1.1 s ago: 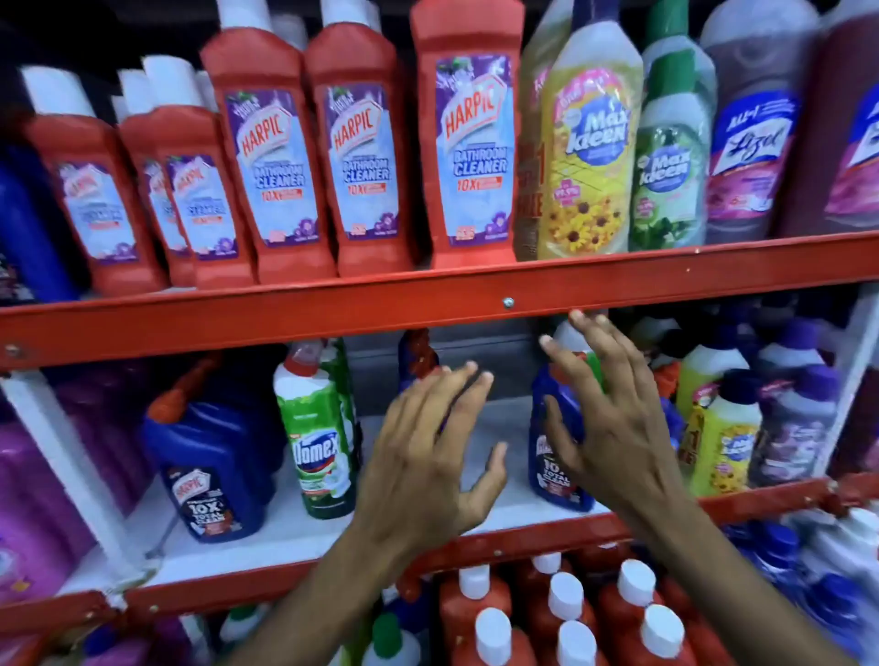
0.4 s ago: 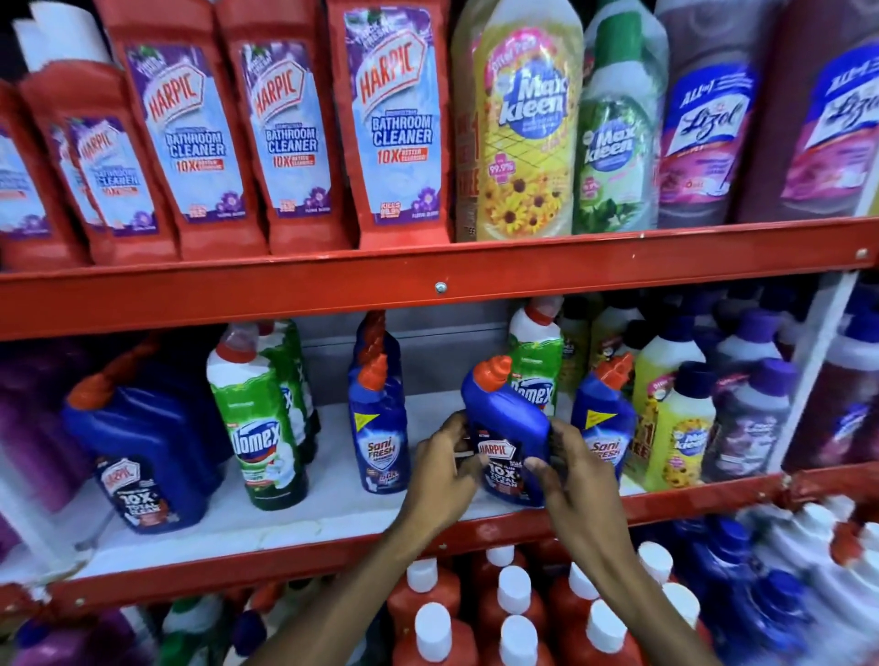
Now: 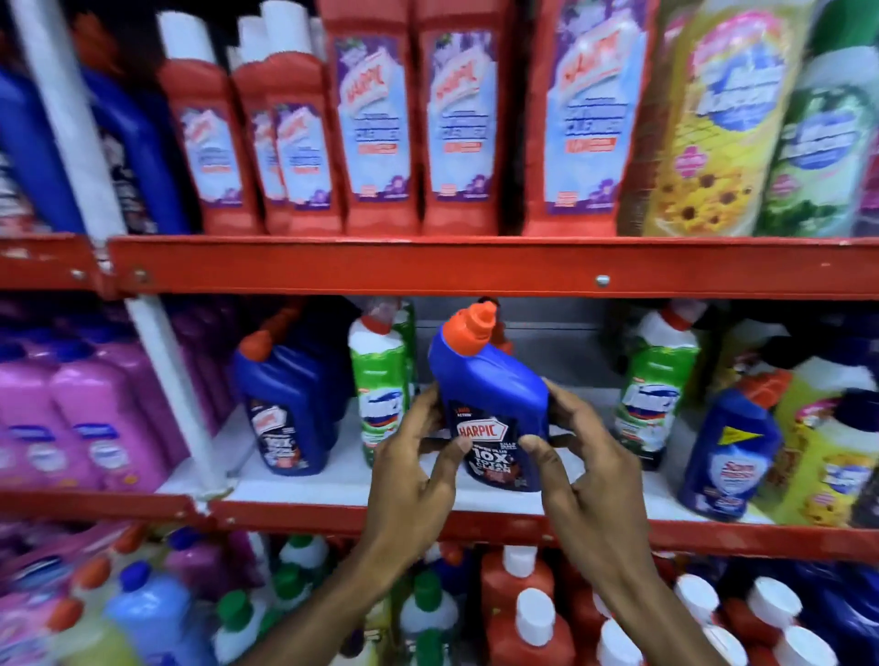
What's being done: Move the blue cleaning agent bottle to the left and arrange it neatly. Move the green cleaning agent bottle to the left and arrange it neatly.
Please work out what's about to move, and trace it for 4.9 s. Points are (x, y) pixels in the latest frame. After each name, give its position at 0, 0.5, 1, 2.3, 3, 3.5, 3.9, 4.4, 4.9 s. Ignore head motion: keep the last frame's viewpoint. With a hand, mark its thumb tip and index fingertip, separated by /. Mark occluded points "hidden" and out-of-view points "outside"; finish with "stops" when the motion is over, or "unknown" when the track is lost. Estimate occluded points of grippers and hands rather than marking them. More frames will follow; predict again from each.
blue Harpic bottle with orange cap: (490, 404) (264, 418) (262, 429) (261, 437) stops
green Domex bottle: (654, 387) (654, 387) (654, 387) (651, 379) (597, 407) (387, 404) (367, 408) stops
left hand: (465, 437)/(452, 378) (241, 452)/(231, 404) (233, 458)/(221, 405) (629, 416)/(622, 377) (578, 442)/(563, 403) (372, 447)/(360, 405) (355, 450)/(348, 413) (448, 471)/(447, 404) (652, 498)/(656, 429)
right hand: (530, 432)/(539, 382) (291, 442)/(297, 401) (280, 449)/(300, 407) (645, 453)/(672, 410) (613, 451)/(635, 416) (403, 443)/(417, 407) (381, 441)/(394, 416) (513, 469)/(536, 402) (713, 496)/(775, 439)

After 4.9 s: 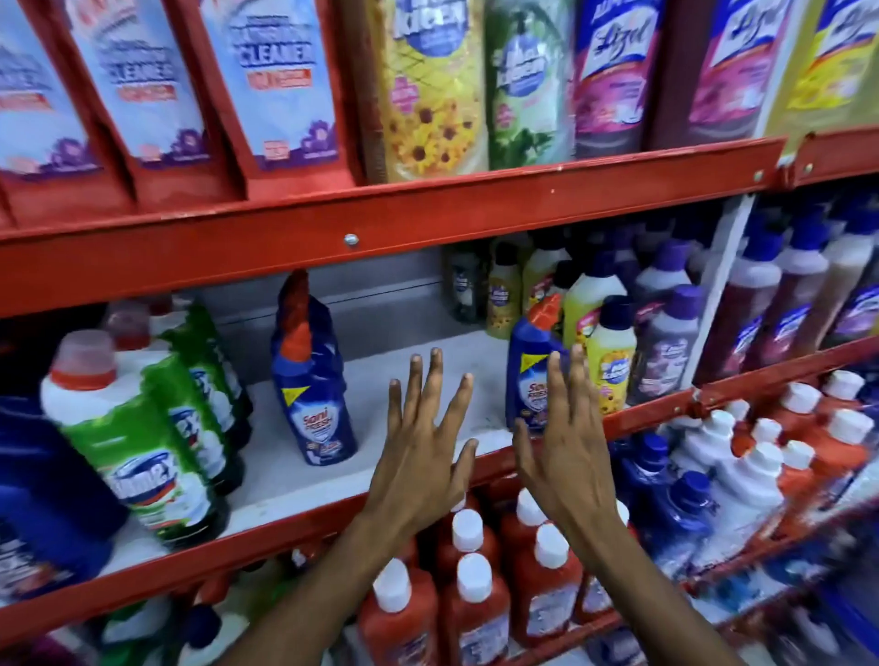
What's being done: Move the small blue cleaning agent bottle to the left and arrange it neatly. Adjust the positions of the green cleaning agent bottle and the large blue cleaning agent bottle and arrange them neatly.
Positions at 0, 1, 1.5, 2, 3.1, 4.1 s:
small blue Sani Fresh bottle: (533, 371) (343, 412) (323, 433) (325, 434) (303, 440) (303, 440)
left hand: (473, 438)/(466, 373) (326, 455)/(319, 420) (300, 468)/(283, 433) (297, 450)/(290, 423) (72, 500)/(131, 463) (89, 535)/(96, 486)
right hand: (523, 419)/(558, 355) (367, 453)/(360, 420) (349, 456)/(356, 414) (348, 438)/(323, 427) (188, 446)/(218, 421) (211, 464)/(224, 436)

